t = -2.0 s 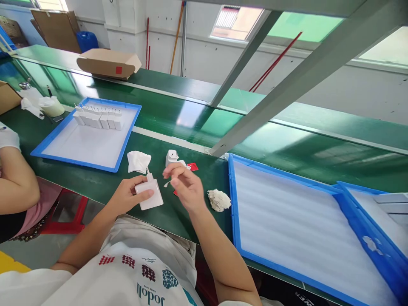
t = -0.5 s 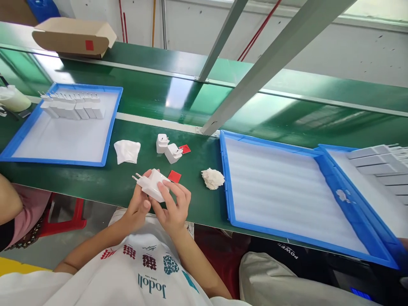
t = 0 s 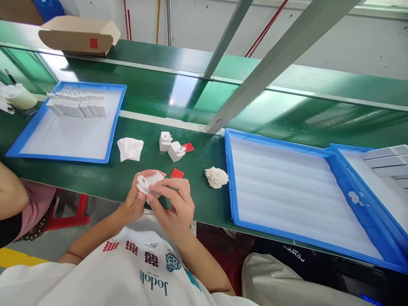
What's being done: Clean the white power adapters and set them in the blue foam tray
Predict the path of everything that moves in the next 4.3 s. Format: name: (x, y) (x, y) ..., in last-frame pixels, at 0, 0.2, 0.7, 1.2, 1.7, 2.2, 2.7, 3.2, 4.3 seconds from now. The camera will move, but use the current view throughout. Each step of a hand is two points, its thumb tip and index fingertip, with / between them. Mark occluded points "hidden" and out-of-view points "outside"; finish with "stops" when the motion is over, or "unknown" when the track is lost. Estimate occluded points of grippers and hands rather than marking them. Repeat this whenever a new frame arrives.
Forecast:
red square sanding pad: (177, 174) (177, 174) (177, 174) (177, 174) (177, 174) (176, 176) (176, 182) (163, 189) (159, 175)
left hand: (143, 192)/(155, 174) (144, 195)/(155, 174) (150, 191)/(158, 175) (142, 177)/(154, 171) (157, 201)/(159, 171) (164, 198)/(152, 174) (156, 190)/(148, 173) (162, 192)/(161, 193) (156, 191)/(156, 183)
right hand: (152, 189)/(152, 188) (152, 190)/(152, 191) (159, 188)/(157, 190) (227, 175)/(225, 178) (218, 173)/(222, 170) (173, 177)/(180, 165) (183, 176)/(176, 181) (162, 196)/(160, 186) (159, 176)/(159, 181)

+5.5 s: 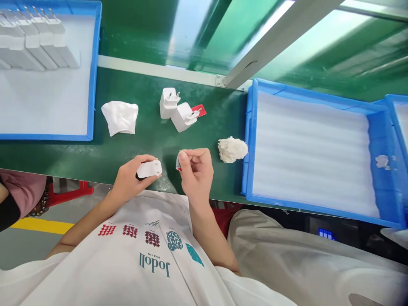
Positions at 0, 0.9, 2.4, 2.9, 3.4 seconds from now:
white power adapter: (149, 170) (146, 173) (87, 150) stops
white power adapter: (184, 117) (184, 117) (160, 172) (157, 163) (157, 165)
red square sanding pad: (179, 163) (191, 169) (195, 190) (203, 202) (200, 199)
left hand: (157, 174)/(154, 162) (153, 172)/(150, 160) (161, 177)/(160, 155) (167, 172)/(156, 157) (165, 174)/(155, 159)
right hand: (181, 154)/(180, 156) (187, 158)/(188, 157) (166, 177)/(171, 171) (172, 167)/(171, 167) (173, 168)/(172, 171)

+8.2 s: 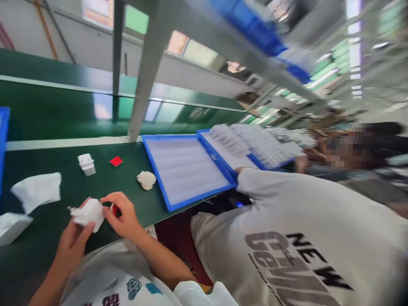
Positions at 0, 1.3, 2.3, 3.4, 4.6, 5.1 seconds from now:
white power adapter: (88, 214) (75, 231) hidden (57, 230) (68, 237) (68, 235)
red square sanding pad: (115, 209) (106, 218) (152, 183) (110, 212) (90, 231) (89, 228)
left hand: (96, 217)/(95, 202) (91, 229)/(97, 211) unknown
right hand: (102, 211)/(97, 205) (91, 222)/(94, 226) (138, 180)/(140, 183) (101, 215)/(94, 209) (86, 223)/(86, 225) (88, 225)/(85, 228)

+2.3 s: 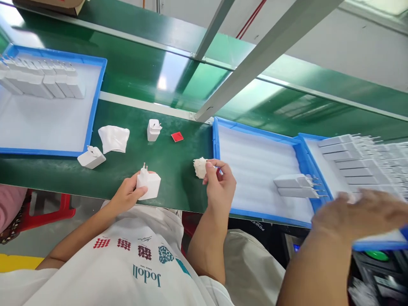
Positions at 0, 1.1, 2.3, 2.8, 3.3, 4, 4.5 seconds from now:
white power adapter: hidden (135, 174) (135, 185) (135, 184) (136, 184) (136, 183) (100, 170)
red square sanding pad: (220, 173) (165, 180) (147, 186) (146, 183) (147, 186) (163, 174) (162, 177)
right hand: (206, 163)/(204, 166) (157, 178)/(152, 170) (147, 179)/(145, 180) (147, 181)/(144, 182) (148, 177)/(147, 181) (164, 168)/(163, 169) (163, 172)/(162, 171)

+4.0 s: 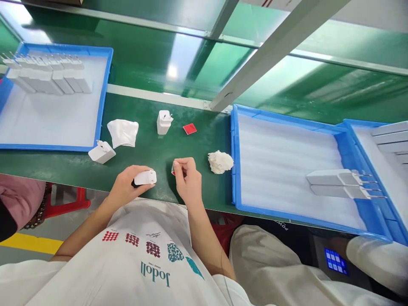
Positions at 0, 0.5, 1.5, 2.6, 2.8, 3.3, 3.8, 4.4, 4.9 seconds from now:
white power adapter: (102, 153) (100, 153) (22, 96) (27, 97) stops
white power adapter: (145, 178) (112, 164) (33, 106) (30, 105) stops
white power adapter: (164, 122) (164, 122) (164, 122) (162, 158) (163, 172) (163, 175) (151, 172) (159, 176) (159, 179)
red square sanding pad: (174, 169) (173, 172) (175, 169) (184, 173) stops
left hand: (151, 182)/(151, 172) (119, 165)/(110, 158) (40, 100)/(5, 89) (162, 173)/(169, 147) (161, 185)/(171, 158) (163, 189)/(168, 163) (149, 185)/(153, 158) (162, 184)/(158, 175) (161, 186)/(156, 178)
right hand: (175, 163)/(174, 164) (174, 167)/(173, 166) (170, 169)/(169, 166) (175, 169)/(174, 156) (171, 176)/(169, 172) (234, 167)/(226, 169) (227, 158)/(232, 156) (171, 178)/(169, 175) (173, 182)/(171, 184)

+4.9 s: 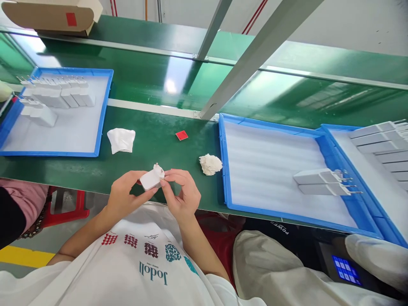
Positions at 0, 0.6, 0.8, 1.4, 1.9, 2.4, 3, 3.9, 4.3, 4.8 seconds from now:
red square sanding pad: (177, 174) (177, 174) (177, 174) (174, 174) (164, 184) (160, 188) (163, 190) (158, 171) (157, 173) (154, 166)
left hand: (155, 185)/(150, 178) (147, 183)/(146, 173) (146, 182)/(146, 171) (143, 183)/(141, 167) (158, 185)/(154, 187) (156, 188)/(161, 186) (156, 189)/(155, 187) (150, 178)/(146, 170) stops
right hand: (164, 180)/(162, 181) (216, 162)/(217, 163) (214, 160)/(218, 159) (171, 173)/(173, 169) (170, 181)/(165, 178) (158, 192)/(157, 181) (160, 190)/(161, 189) (157, 168)/(149, 163) (156, 170)/(155, 173) (154, 166)/(155, 172)

